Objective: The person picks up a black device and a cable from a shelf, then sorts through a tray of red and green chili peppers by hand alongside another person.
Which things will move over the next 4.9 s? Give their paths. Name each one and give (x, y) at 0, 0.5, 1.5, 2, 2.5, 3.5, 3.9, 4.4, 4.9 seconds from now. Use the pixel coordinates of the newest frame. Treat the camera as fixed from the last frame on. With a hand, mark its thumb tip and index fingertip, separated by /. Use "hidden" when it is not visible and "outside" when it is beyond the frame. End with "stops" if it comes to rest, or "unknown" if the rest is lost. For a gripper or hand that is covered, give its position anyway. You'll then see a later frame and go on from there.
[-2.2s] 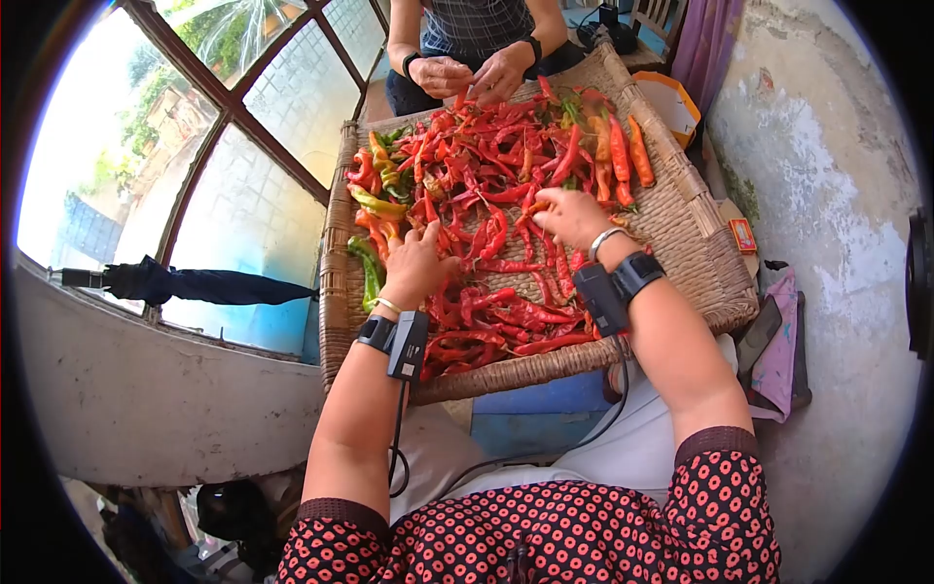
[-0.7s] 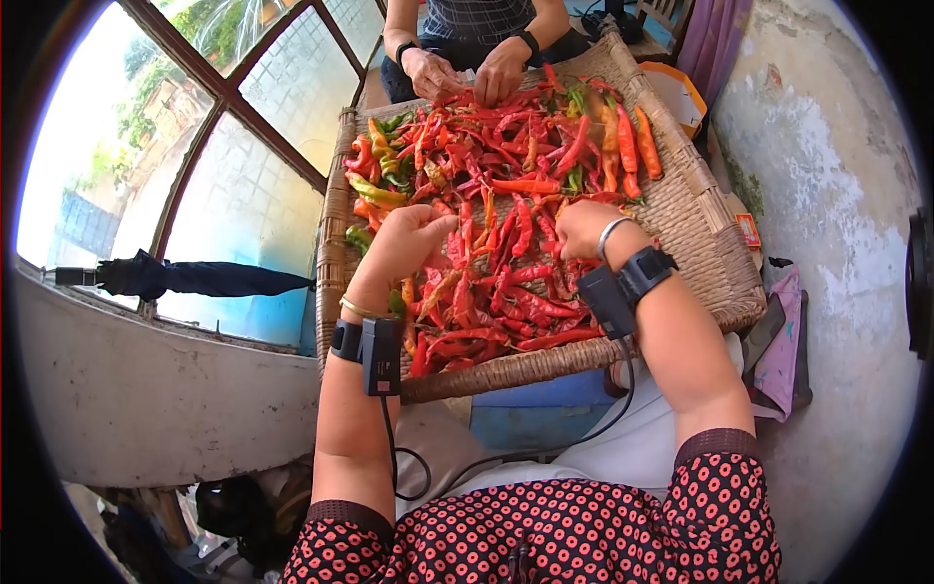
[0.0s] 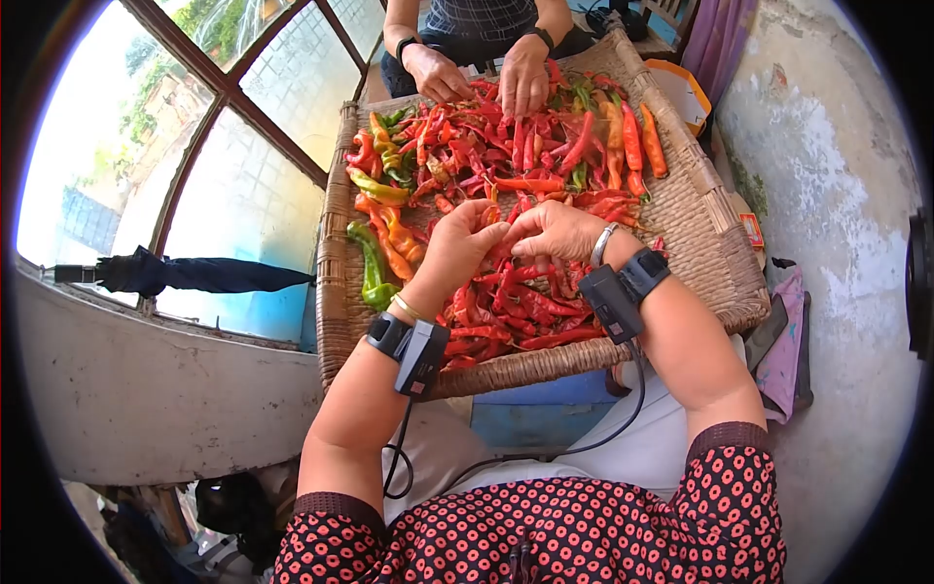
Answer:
curved red chili pepper: hidden hidden hidden (526, 276) (527, 239) hidden hidden hidden hidden
short orange-red chili pepper: hidden hidden hidden hidden hidden (483, 209) (508, 178) (507, 197) (507, 197)
left hand: (501, 220)/(495, 208) (503, 285)/(500, 274) (474, 209)/(474, 210) (465, 282)/(454, 278) (465, 197)/(466, 195) (464, 208)/(463, 216) (479, 211)/(484, 223) (457, 189)/(471, 211) (421, 177)/(446, 190)
right hand: (515, 247)/(509, 245) (541, 267)/(536, 256) (545, 281)/(549, 271) (552, 291)/(556, 282) (541, 212)/(546, 217) (558, 166)/(551, 161) (519, 230)/(509, 213) (554, 168)/(548, 158) (520, 246)/(522, 250)

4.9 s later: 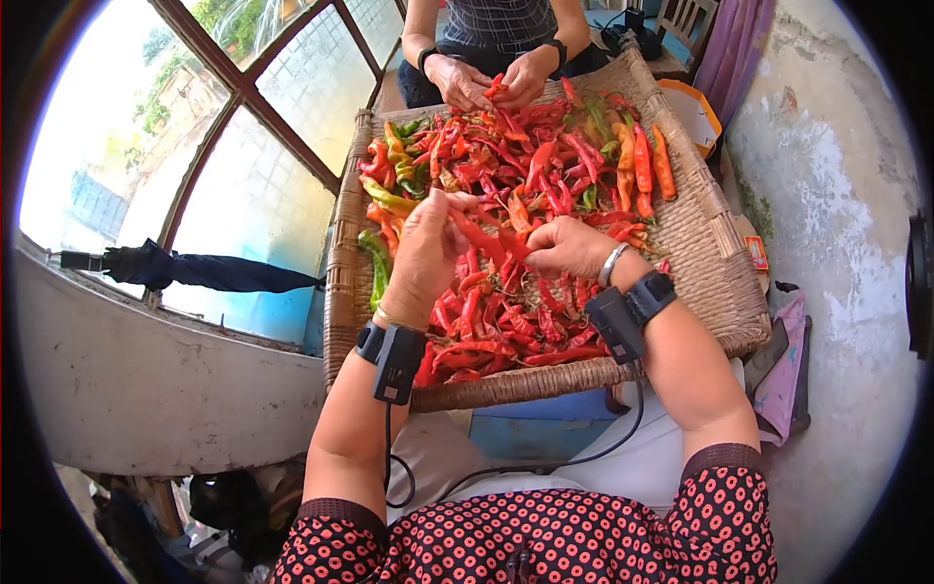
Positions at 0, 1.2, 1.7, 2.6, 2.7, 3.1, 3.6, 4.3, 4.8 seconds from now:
left hand: (436, 192)/(460, 207) (478, 286)/(475, 268) (506, 254)/(505, 250) (494, 287)/(498, 262) (491, 280)/(493, 259) (463, 216)/(455, 196) (489, 290)/(482, 250) (526, 341)/(537, 321) (529, 306)/(544, 279)
right hand: (529, 264)/(531, 268) (542, 236)/(541, 230) (521, 268)/(507, 248) (537, 308)/(533, 300) (543, 310)/(542, 297) (548, 266)/(536, 254) (545, 307)/(536, 299) (601, 336)/(588, 324) (605, 303)/(596, 287)

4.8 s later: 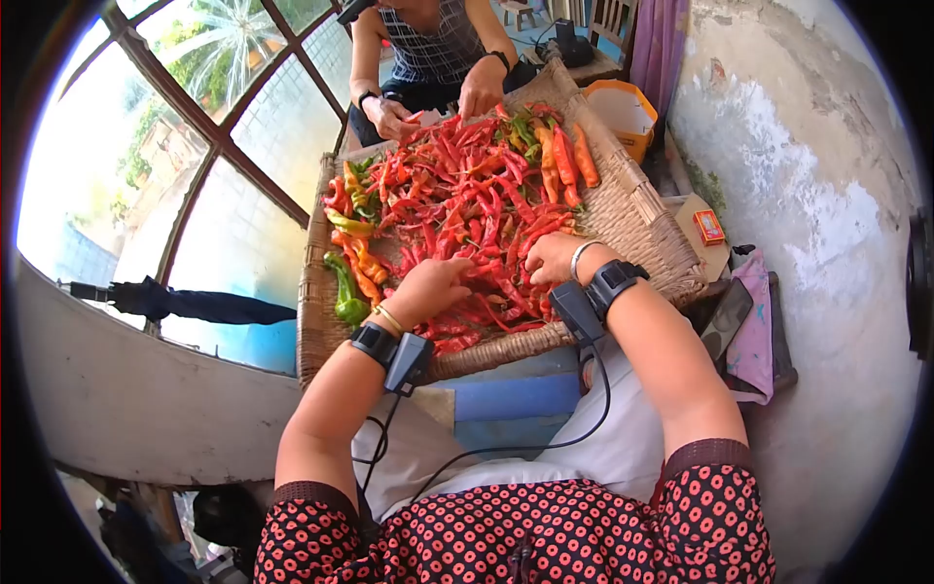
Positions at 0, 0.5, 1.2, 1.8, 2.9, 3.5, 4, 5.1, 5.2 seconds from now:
left hand: (465, 295)/(476, 271) (465, 281)/(457, 275) (421, 197)/(429, 195) (481, 277)/(473, 270) (413, 265)/(410, 255) (422, 233)/(419, 228) (457, 251)/(454, 245) (426, 226)/(433, 230) (431, 229)/(438, 232)
right hand: (535, 284)/(528, 273) (507, 296)/(520, 283) (511, 239)/(519, 241) (537, 254)/(530, 246) (516, 232)/(519, 231) (526, 247)/(525, 240) (531, 232)/(530, 225) (472, 229)/(475, 230) (457, 248)/(460, 251)

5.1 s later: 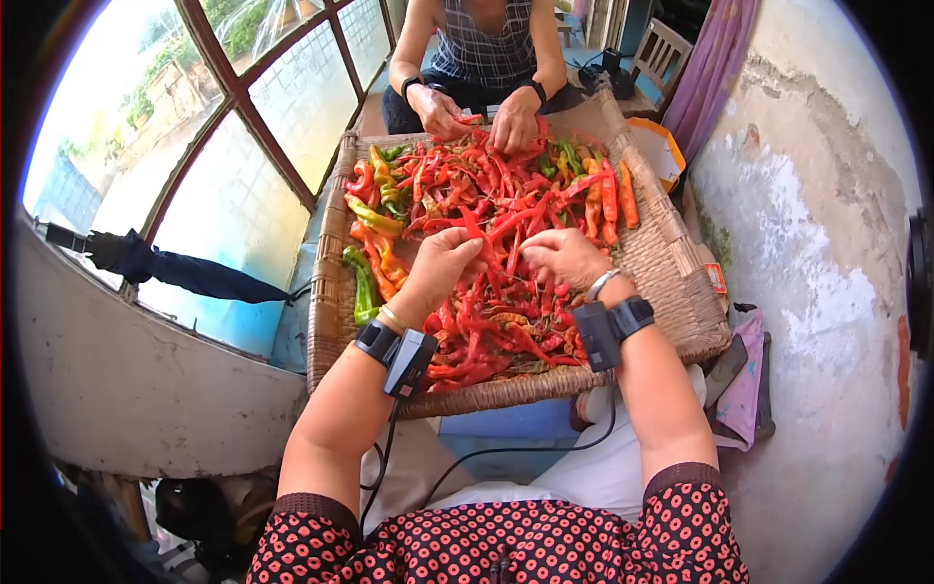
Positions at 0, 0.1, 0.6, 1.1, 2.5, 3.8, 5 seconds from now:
left hand: (479, 241)/(485, 246) (485, 245)/(490, 249) (460, 275)/(441, 270) (470, 268)/(463, 266) (473, 309)/(456, 301) (481, 279)/(490, 246) (474, 288)/(464, 276)
right hand: (527, 254)/(525, 253) (509, 271)/(507, 273) (547, 242)/(553, 224) (512, 275)/(516, 271) (532, 284)/(543, 280) (557, 224)/(562, 210) (524, 270)/(518, 246)

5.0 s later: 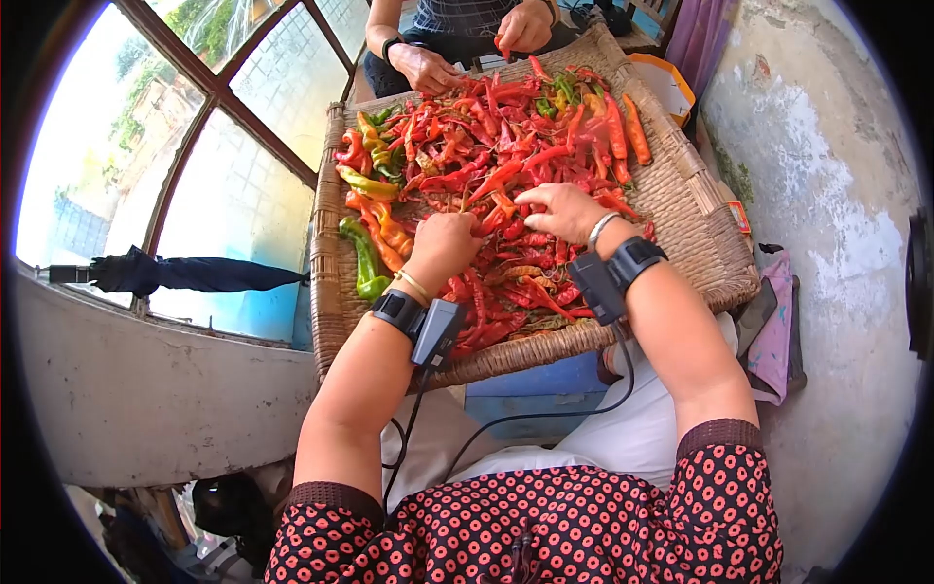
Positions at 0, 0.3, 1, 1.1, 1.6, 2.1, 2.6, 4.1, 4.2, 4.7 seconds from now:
orange chili pepper: hidden hidden (564, 164) (580, 138) (588, 145) (588, 145) hidden hidden hidden hidden
small red chili pepper: hidden hidden hidden hidden hidden (492, 208) (481, 187) hidden hidden hidden
left hand: (479, 243)/(468, 231) (476, 233)/(462, 231) (454, 172)/(457, 184) (446, 167)/(453, 163) (470, 221)/(460, 199) (471, 228)/(465, 224) (462, 195)/(466, 208) (485, 235)/(478, 237) (482, 217)/(480, 217) (499, 240)/(486, 239)
right hand: (529, 218)/(521, 193) (531, 230)/(530, 215) (598, 125)/(576, 130) (618, 118)/(600, 116) (535, 202)/(530, 191) (533, 215)/(537, 215) (575, 156)/(570, 149) (555, 214)/(555, 218) (568, 178)/(566, 183) (546, 237)/(540, 220)

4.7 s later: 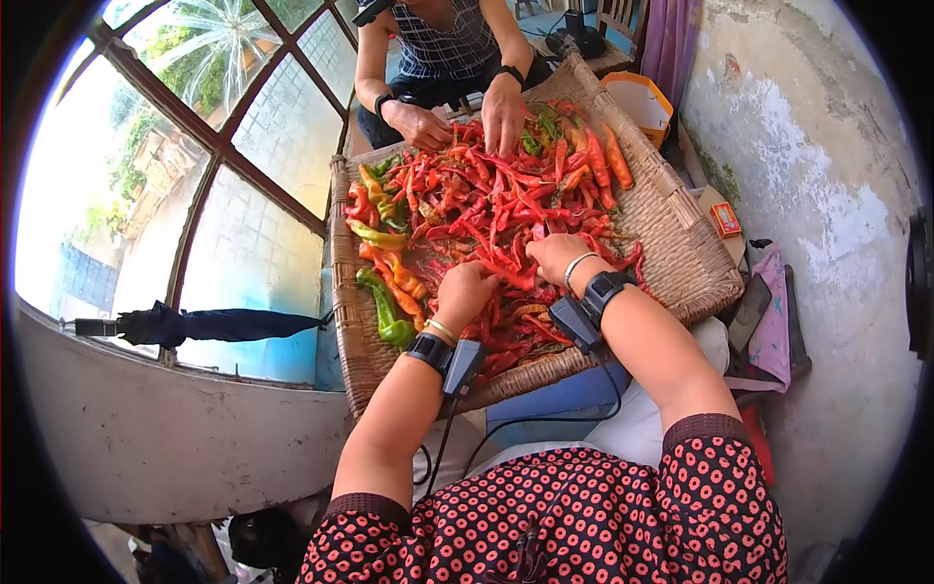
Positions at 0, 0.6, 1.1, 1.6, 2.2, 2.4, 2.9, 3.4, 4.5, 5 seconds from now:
large red chili pepper: hidden hidden hidden hidden hidden hidden (471, 314) (465, 264) hidden hidden
left hand: (500, 277)/(489, 276) (503, 279)/(495, 279) (501, 283)/(496, 288) (470, 241)/(466, 247) (496, 278)/(483, 292) (509, 300)/(482, 305) (489, 269)/(487, 275) (452, 236)/(460, 231) (494, 282)/(484, 264) (507, 298)/(498, 291)
right hand: (542, 269)/(536, 254) (550, 202)/(548, 201) (534, 256)/(539, 254) (508, 265)/(506, 256) (541, 206)/(551, 192) (536, 256)/(542, 247) (550, 281)/(546, 274) (544, 269)/(540, 263) (533, 238)/(533, 221) (533, 274)/(539, 266)

